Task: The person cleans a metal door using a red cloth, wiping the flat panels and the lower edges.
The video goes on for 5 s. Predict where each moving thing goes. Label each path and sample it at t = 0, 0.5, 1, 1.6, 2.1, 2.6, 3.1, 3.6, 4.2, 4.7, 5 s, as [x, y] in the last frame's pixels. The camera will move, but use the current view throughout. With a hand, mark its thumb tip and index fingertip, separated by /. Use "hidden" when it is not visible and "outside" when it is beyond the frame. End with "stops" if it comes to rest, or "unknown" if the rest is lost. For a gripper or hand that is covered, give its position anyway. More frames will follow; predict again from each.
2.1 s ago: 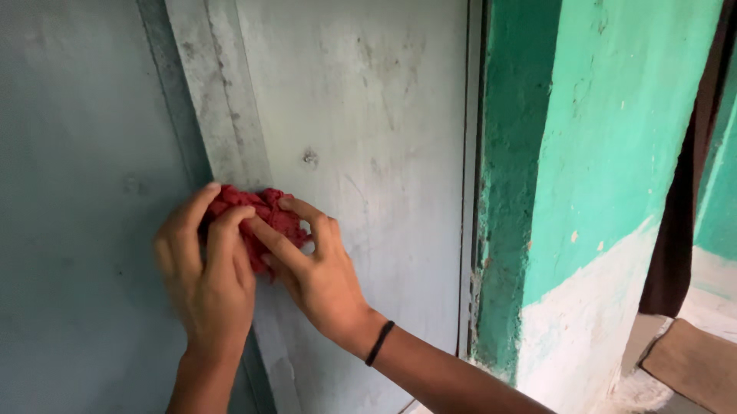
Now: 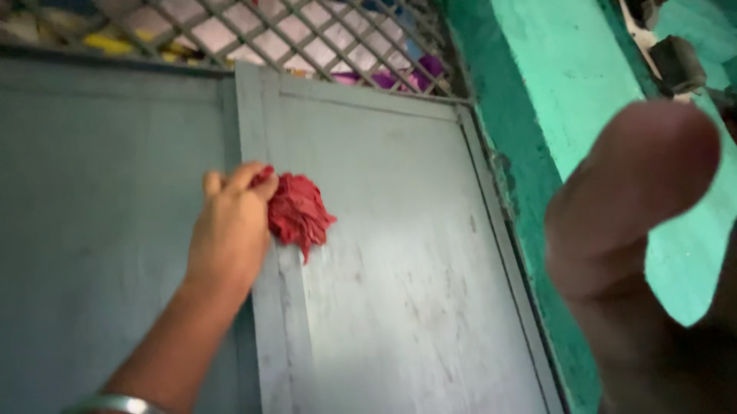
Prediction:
red cloth: [295, 212] [308, 200] [306, 216] [281, 215] [280, 123] [325, 110] [422, 116] [441, 116] [444, 148] [441, 180] [372, 122]
left hand: [255, 216]/[276, 178] [271, 202]/[289, 167] [269, 217]/[285, 183] [259, 215]/[274, 182] [261, 107]/[265, 98] [297, 100]/[300, 91] [419, 139]/[413, 93] [436, 137]/[444, 103] [443, 158]/[448, 137] [430, 180]/[442, 158] [360, 133]/[360, 124]

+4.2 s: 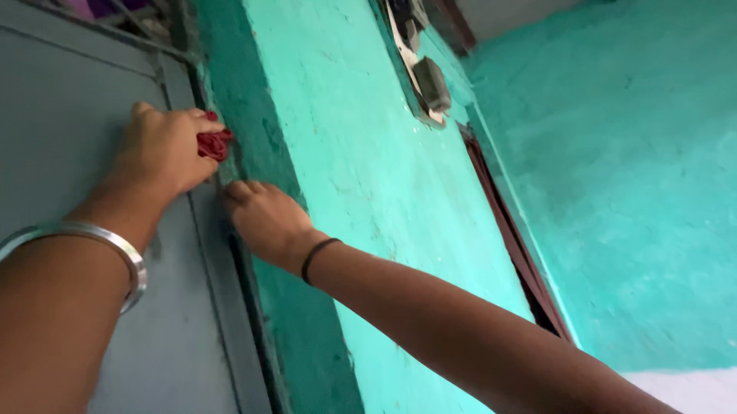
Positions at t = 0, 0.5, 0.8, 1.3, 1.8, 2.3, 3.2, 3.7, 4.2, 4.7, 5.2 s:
red cloth: [212, 141] [191, 189] [15, 85] outside outside outside outside [65, 81] [120, 145] [80, 226] outside
left hand: [211, 155]/[217, 126] [175, 189]/[194, 157] outside outside outside outside outside [97, 117]/[59, 55] [93, 165]/[103, 151] [41, 195]/[30, 192] outside
right hand: [250, 218]/[234, 205] [172, 213]/[212, 169] [80, 121]/[24, 40] outside outside outside outside [102, 99]/[64, 62] [159, 167]/[111, 128] [98, 260]/[96, 202] outside

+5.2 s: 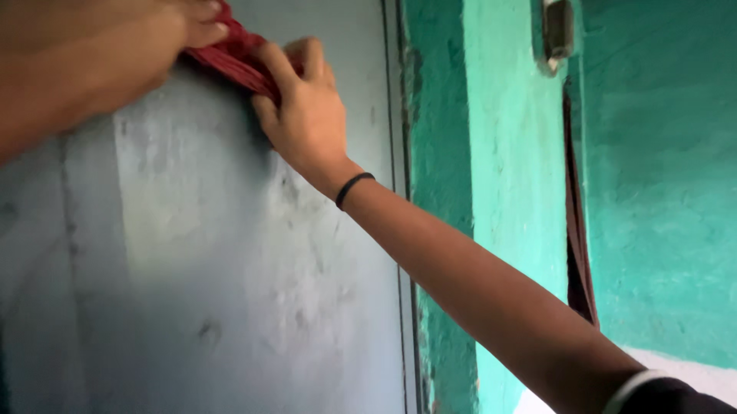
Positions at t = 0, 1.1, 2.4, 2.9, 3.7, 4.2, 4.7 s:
red cloth: [236, 55] [341, 155] [367, 264] [316, 352] [405, 309] [439, 334] outside
left hand: [188, 35]/[218, 19] [343, 212]/[329, 164] [319, 267]/[353, 250] [301, 400]/[303, 356] [429, 361]/[406, 323] [431, 348]/[431, 327] outside
right hand: [262, 96]/[257, 47] [366, 162]/[345, 153] [370, 296]/[377, 266] [335, 383]/[322, 349] [428, 317]/[414, 314] [443, 356]/[440, 331] outside

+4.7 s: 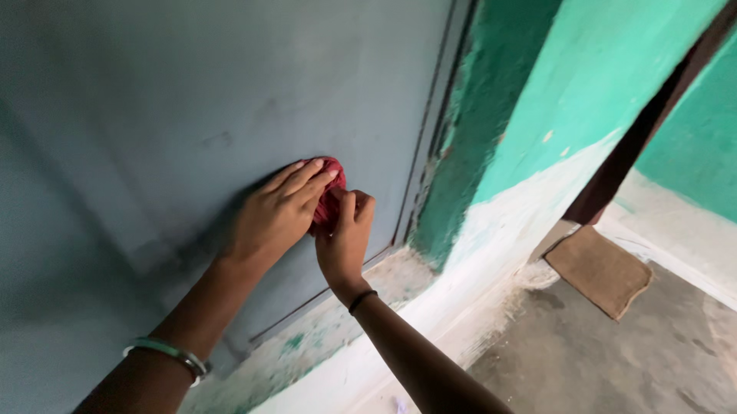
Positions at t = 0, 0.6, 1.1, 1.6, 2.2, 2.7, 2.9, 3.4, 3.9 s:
red cloth: [329, 193] [227, 264] [187, 307] [142, 350] outside outside outside outside outside
left hand: [310, 203]/[320, 182] [215, 284]/[221, 258] [155, 333]/[171, 305] [102, 363]/[122, 333] outside/[113, 394] [32, 362]/[70, 299] outside outside outside
right hand: [320, 222]/[334, 189] [224, 288]/[233, 261] [185, 328]/[195, 308] [146, 369]/[153, 342] outside [69, 405]/[109, 322] outside/[24, 295] outside outside

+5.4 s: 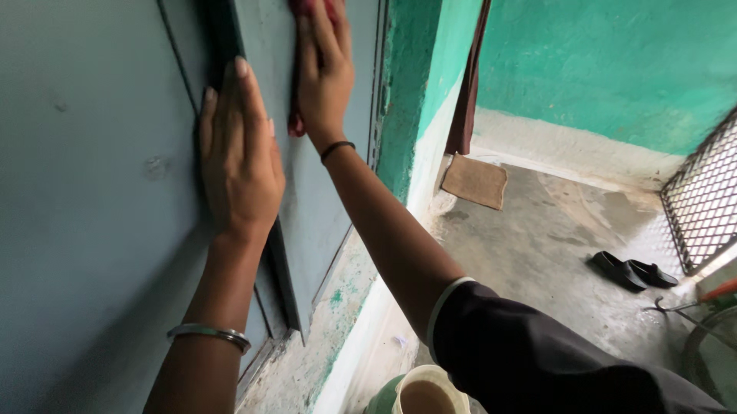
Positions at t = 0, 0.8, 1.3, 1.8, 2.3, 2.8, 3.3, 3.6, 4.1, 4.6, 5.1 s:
red cloth: [306, 46] [277, 67] [271, 59] outside [286, 31] outside outside outside hidden hidden hidden
left hand: [265, 118]/[240, 70] [261, 118]/[242, 69] [257, 120]/[235, 67] [252, 44]/outside [236, 18]/outside outside outside outside unknown
right hand: [308, 30]/[315, 5] outside [265, 93]/[262, 53] outside [285, 42]/[291, 1] outside outside outside unknown

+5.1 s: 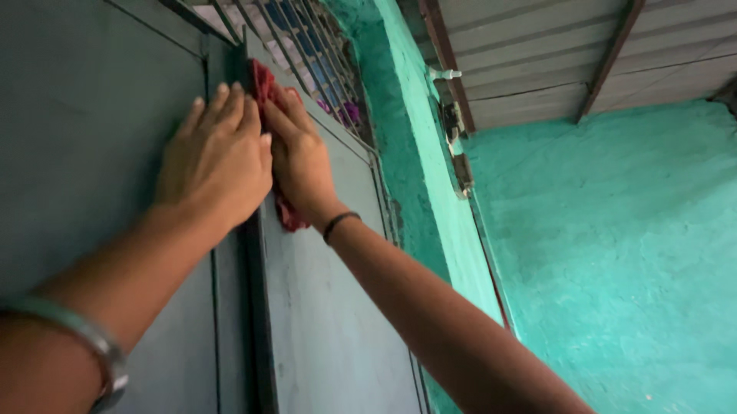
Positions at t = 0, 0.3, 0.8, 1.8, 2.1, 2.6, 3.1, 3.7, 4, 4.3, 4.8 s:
red cloth: [268, 115] [262, 79] [314, 141] [272, 93] [242, 64] [270, 177] [261, 381] outside outside outside outside
left hand: [267, 134]/[246, 94] [257, 91]/[237, 48] [254, 91]/[236, 46] [265, 149]/[244, 104] [260, 149]/[242, 110] [240, 149]/[251, 117] [240, 393]/[240, 349] outside outside outside outside
right hand: [268, 127]/[264, 94] [260, 87]/[252, 47] [315, 138]/[308, 115] [276, 42]/[275, 12] [246, 73]/[231, 55] [256, 216]/[241, 195] outside/[223, 412] outside outside outside outside

